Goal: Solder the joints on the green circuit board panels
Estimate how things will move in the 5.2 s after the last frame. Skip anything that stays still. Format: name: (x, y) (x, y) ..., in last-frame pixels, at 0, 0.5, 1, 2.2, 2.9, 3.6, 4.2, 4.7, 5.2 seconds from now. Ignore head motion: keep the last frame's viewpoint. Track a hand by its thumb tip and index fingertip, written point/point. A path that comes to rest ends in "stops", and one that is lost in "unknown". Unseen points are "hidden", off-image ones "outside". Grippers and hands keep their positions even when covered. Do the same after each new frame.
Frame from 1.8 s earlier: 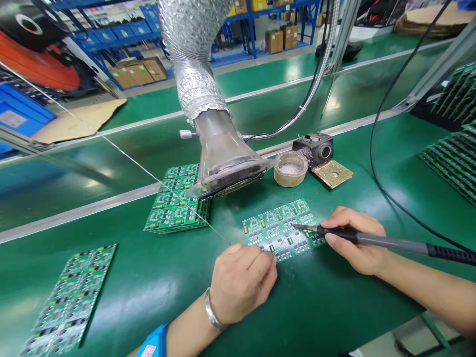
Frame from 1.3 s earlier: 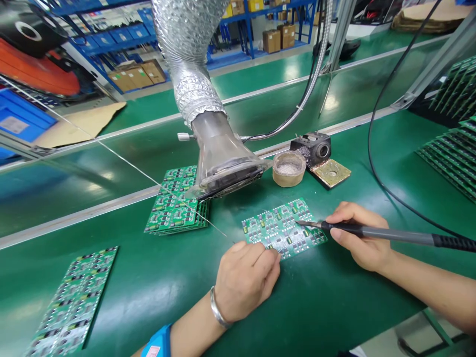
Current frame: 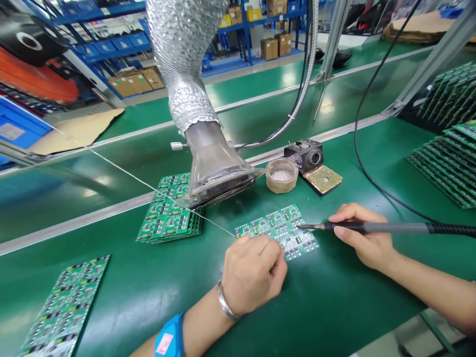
soldering iron: (376, 228) (373, 232) (379, 230) (384, 232) (396, 236) (340, 235) (313, 263) (308, 269) (315, 269)
solder wire: (156, 191) (159, 194) (160, 190) (164, 190) (161, 191) (97, 193) (58, 224) (62, 224) (67, 222)
green circuit board panel: (277, 233) (277, 233) (277, 233) (277, 233) (277, 233) (268, 228) (265, 225) stops
left hand: (281, 250)/(277, 262) (283, 247)/(279, 256) (287, 245)/(282, 255) (292, 240)/(288, 241) (290, 250)/(287, 249) (239, 286)/(247, 283) (221, 286)/(223, 288) (221, 281)/(223, 285) (224, 279)/(227, 282)
right hand: (336, 226)/(335, 225) (332, 229)/(332, 227) (338, 225)/(337, 225) (341, 226)/(341, 226) (350, 225)/(348, 222) (303, 229)/(305, 223) (278, 261)/(278, 255) (274, 265)/(273, 259) (280, 265)/(279, 258)

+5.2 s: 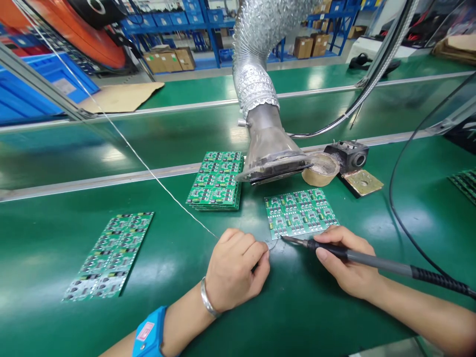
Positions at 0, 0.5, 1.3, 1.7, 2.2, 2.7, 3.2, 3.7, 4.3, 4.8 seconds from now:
soldering iron: (358, 258) (357, 258) (363, 258) (372, 270) (351, 279) (381, 255) (375, 253) (382, 252) (383, 252) (387, 251)
solder wire: (149, 171) (156, 168) (165, 165) (169, 161) (166, 169) (174, 168) (182, 168) (184, 169) (189, 165) (190, 166)
left hand: (266, 252)/(266, 255) (270, 248)/(271, 250) (276, 246)/(276, 245) (279, 254)/(275, 258) (276, 268)/(279, 264) (270, 271)/(269, 283) (270, 268)/(271, 280) (276, 267)/(275, 276) (279, 263)/(274, 274) (284, 261)/(277, 271)
right hand: (319, 250)/(319, 244) (318, 249)/(317, 243) (323, 248)/(322, 244) (330, 258)/(322, 249) (322, 260)/(315, 262) (338, 242)/(336, 239) (333, 243)/(332, 240) (340, 242)/(338, 240) (339, 240)/(338, 239) (343, 239)/(343, 239)

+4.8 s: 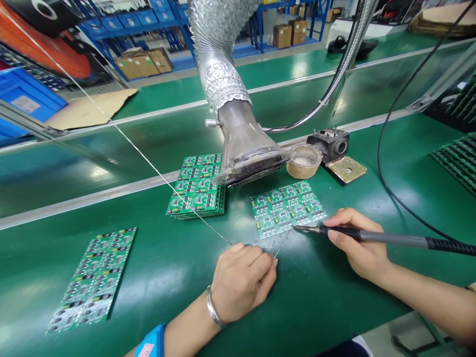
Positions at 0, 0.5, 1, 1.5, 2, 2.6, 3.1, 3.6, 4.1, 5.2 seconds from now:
soldering iron: (371, 237) (384, 230) (366, 226) (363, 235) (363, 237) (370, 231) (368, 233) (376, 233) (380, 234) (384, 229)
solder wire: (161, 176) (164, 169) (141, 184) (161, 171) (162, 173) (160, 178) (166, 174) (169, 171) (170, 169) (182, 168)
green circuit board panel: (287, 208) (287, 208) (276, 209) stops
left hand: (273, 260)/(267, 271) (271, 254)/(272, 252) (255, 252)/(257, 249) (267, 255)/(267, 252) (269, 252)/(268, 249) (274, 256)/(276, 256) (276, 251)/(277, 250) (279, 250)/(282, 248) (281, 247)/(284, 244) (296, 237)/(295, 239)
right hand: (330, 229)/(329, 230) (342, 218)/(342, 215) (328, 217)/(328, 212) (322, 228)/(321, 227) (322, 230)/(322, 229) (329, 225)/(331, 224) (325, 227)/(328, 226) (334, 226)/(336, 225) (336, 227)/(338, 225) (341, 222)/(343, 221)

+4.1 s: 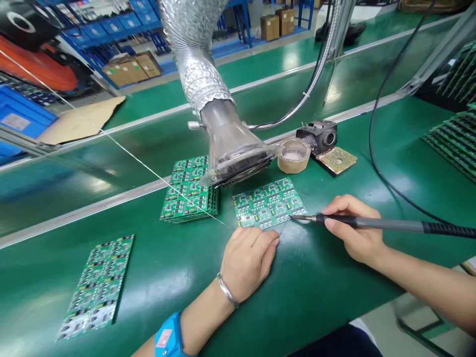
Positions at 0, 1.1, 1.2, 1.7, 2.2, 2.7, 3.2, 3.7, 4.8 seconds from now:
soldering iron: (368, 223) (372, 217) (372, 217) (378, 216) (377, 217) (387, 215) (384, 215) (393, 215) (384, 216)
solder wire: (156, 176) (168, 174) (169, 172) (172, 169) (174, 169) (173, 169) (173, 168) (172, 168) (137, 182)
green circuit board panel: (269, 206) (269, 206) (269, 206) (269, 206) (269, 206) (269, 206) (269, 206) (269, 204) (285, 229)
left hand: (274, 243)/(277, 240) (288, 232)/(288, 234) (288, 232)/(288, 232) (293, 231)/(293, 229) (293, 228)/(292, 227) (295, 228)/(296, 226) (299, 226)/(300, 222) (293, 223)/(295, 219) (287, 255)/(271, 248)
right hand: (327, 220)/(328, 218) (331, 214)/(333, 213) (332, 214)/(333, 213) (337, 212)/(338, 213) (334, 214)/(337, 214) (343, 212)/(345, 212) (341, 211)/(343, 212) (348, 209)/(349, 209) (349, 203)/(343, 193)

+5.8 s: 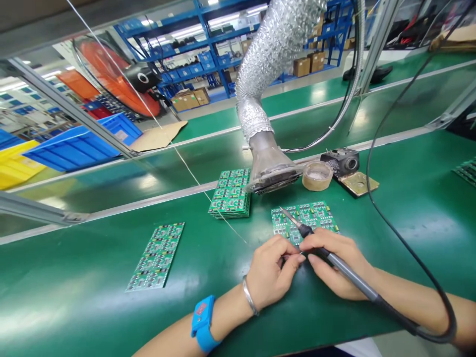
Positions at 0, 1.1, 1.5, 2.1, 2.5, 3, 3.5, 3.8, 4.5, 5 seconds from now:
soldering iron: (337, 262) (340, 216) (336, 219) (339, 216) (340, 217) (359, 209) (355, 210) (354, 211) (356, 212) (383, 202)
solder wire: (199, 185) (217, 163) (217, 166) (222, 167) (224, 167) (244, 165) (237, 164) (236, 166) stops
left hand: (302, 257)/(298, 265) (256, 243)/(253, 253) (260, 240)/(256, 251) (265, 240)/(260, 251) (268, 238)/(262, 250) (286, 236)/(278, 251) (285, 234)/(277, 248) (286, 234)/(278, 248) (293, 231)/(283, 244) (295, 236)/(295, 240)
right hand: (312, 251)/(302, 251) (317, 220)/(310, 217) (315, 224)/(306, 220) (318, 222)/(310, 218) (318, 221)/(311, 218) (336, 213)/(331, 208) (333, 217)/(326, 213) (332, 217)/(325, 213) (333, 217)/(328, 213) (358, 209)/(353, 203)

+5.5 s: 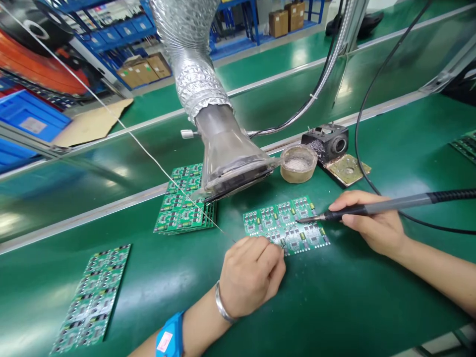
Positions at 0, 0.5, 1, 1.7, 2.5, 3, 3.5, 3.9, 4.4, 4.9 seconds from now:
soldering iron: (376, 208) (376, 210) (382, 209) (400, 197) (401, 200) (407, 201) (420, 207) (352, 263) (344, 264) (351, 263)
solder wire: (164, 171) (165, 176) (166, 178) (171, 180) (173, 185) (170, 181) (123, 205) (93, 210) (99, 192) (109, 190)
green circuit board panel: (285, 226) (285, 226) (285, 226) (285, 226) (285, 226) (285, 226) (285, 226) (282, 231) (278, 233) (278, 233)
left hand: (281, 252)/(278, 260) (284, 249)/(282, 255) (288, 246)/(287, 249) (303, 243)/(305, 237) (307, 237)/(308, 231) (307, 233)/(308, 228) (268, 287)/(272, 284) (248, 294)/(252, 291) (252, 286)/(254, 286) (256, 284)/(258, 282)
right hand: (339, 215)/(334, 210) (341, 216)/(336, 211) (347, 215)/(342, 209) (366, 207)/(360, 200) (365, 207)/(359, 201) (369, 209)/(364, 202) (369, 213)/(368, 205) (315, 263)/(312, 258) (306, 264)/(302, 260) (314, 261)/(307, 259)

